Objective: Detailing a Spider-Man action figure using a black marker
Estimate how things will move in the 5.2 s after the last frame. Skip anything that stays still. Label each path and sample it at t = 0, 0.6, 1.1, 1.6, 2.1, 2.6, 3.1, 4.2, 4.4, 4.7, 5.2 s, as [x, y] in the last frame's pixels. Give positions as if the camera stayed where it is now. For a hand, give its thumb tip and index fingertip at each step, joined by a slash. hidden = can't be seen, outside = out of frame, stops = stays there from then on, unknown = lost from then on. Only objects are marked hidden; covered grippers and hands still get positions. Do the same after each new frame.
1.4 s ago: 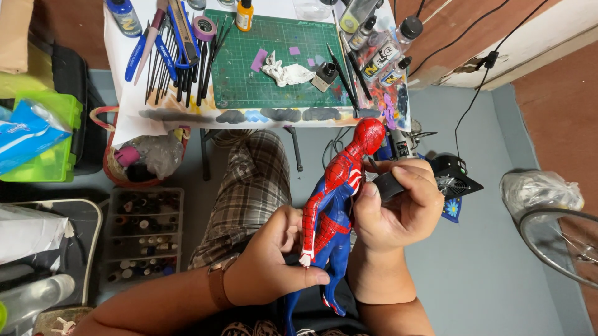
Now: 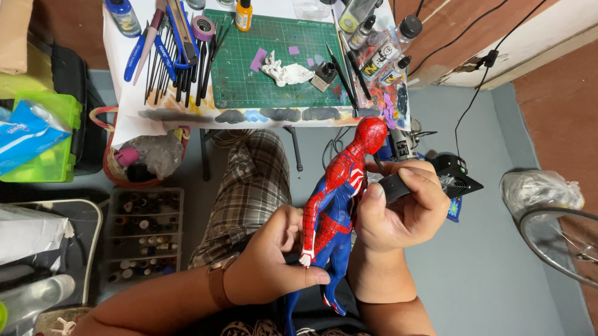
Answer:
black marker-like applicator cap: [392, 186] [393, 185] [393, 186] [395, 188] [409, 185] [404, 185] stops
left hand: [325, 281]/[307, 236] [325, 280]/[307, 236] [325, 282]/[301, 236] [325, 281]/[308, 236] [316, 259]/[315, 215] [318, 250]/[324, 226] [318, 253]/[326, 229] stops
right hand: [376, 185]/[406, 177] [377, 185]/[407, 176] [376, 185]/[407, 176] [377, 188]/[408, 179] [395, 188]/[423, 179] [387, 186]/[417, 176] stops

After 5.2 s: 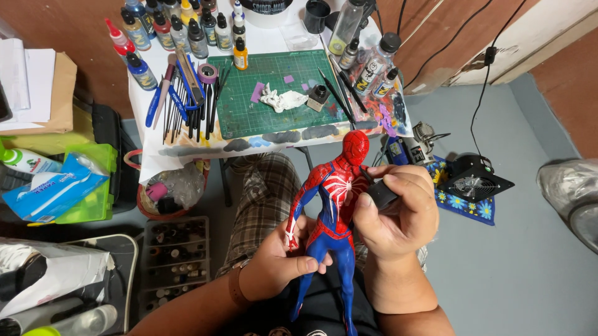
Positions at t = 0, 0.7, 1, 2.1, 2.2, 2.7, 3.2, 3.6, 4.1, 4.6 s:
black marker-like applicator cap: [380, 192] [382, 193] [383, 194] [387, 204] [389, 202] [382, 199] stops
left hand: [319, 265]/[327, 236] [320, 265]/[326, 238] [319, 266]/[326, 238] [314, 254]/[326, 229] stops
right hand: [366, 192]/[388, 182] [369, 193]/[391, 184] [370, 194]/[394, 184] [371, 205]/[396, 192] [372, 202]/[397, 189] [366, 201]/[391, 187] [363, 199]/[389, 187] [365, 199]/[390, 187] stops

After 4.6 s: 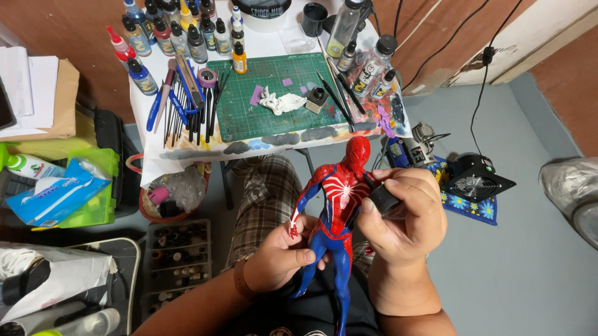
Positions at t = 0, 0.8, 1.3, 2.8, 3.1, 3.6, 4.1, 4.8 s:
black marker-like applicator cap: [382, 198] [390, 233] [390, 236] [403, 202] [393, 199] [383, 195] [379, 193] [377, 193]
right hand: [365, 199]/[391, 188] [375, 239]/[394, 222] [378, 242]/[395, 226] [388, 207]/[409, 188] [376, 198]/[396, 184] [368, 194]/[388, 183] [365, 191]/[384, 181] [363, 190]/[383, 179]

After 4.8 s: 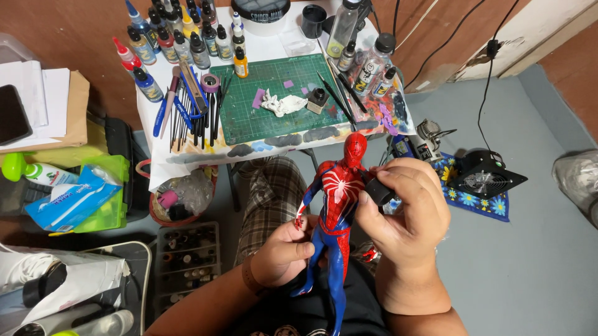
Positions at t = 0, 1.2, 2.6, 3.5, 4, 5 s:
red and blue Spider-Man figure: [333, 228] [334, 229] [336, 218] [336, 218] [336, 219] [341, 214]
black marker-like applicator cap: [377, 190] [377, 192] [381, 168] [378, 169] [380, 169] [388, 166]
right hand: [362, 189]/[382, 177] [363, 188]/[381, 177] [371, 169]/[382, 159] [367, 169]/[379, 159] [369, 170]/[381, 160] [378, 168]/[392, 156]

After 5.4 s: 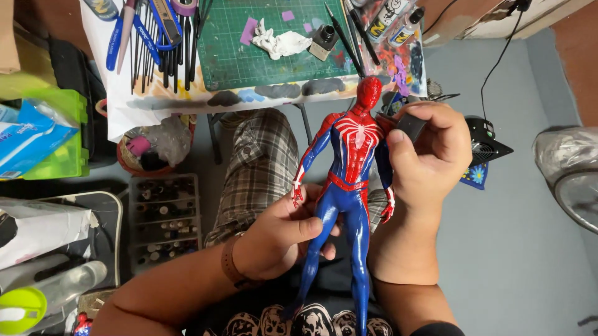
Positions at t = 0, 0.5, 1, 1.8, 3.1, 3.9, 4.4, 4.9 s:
red and blue Spider-Man figure: [347, 186] [347, 186] [347, 186] [345, 186] [344, 185] [342, 182] [316, 167] [331, 174]
black marker-like applicator cap: [407, 127] [400, 127] [397, 126] [397, 132] [382, 131] [398, 134] [432, 149] [391, 127]
left hand: [323, 226]/[328, 205] [326, 227]/[331, 204] [325, 227]/[330, 205] [328, 225]/[329, 203] [330, 227]/[327, 201] [325, 222]/[327, 199] [303, 201]/[309, 177] [319, 215]/[310, 190]
right hand: [396, 129]/[414, 115] [390, 130]/[407, 114] [387, 130]/[402, 113] [387, 136]/[403, 121] [369, 133]/[391, 122] [385, 135]/[405, 122] [420, 153]/[446, 141] [377, 129]/[398, 112]

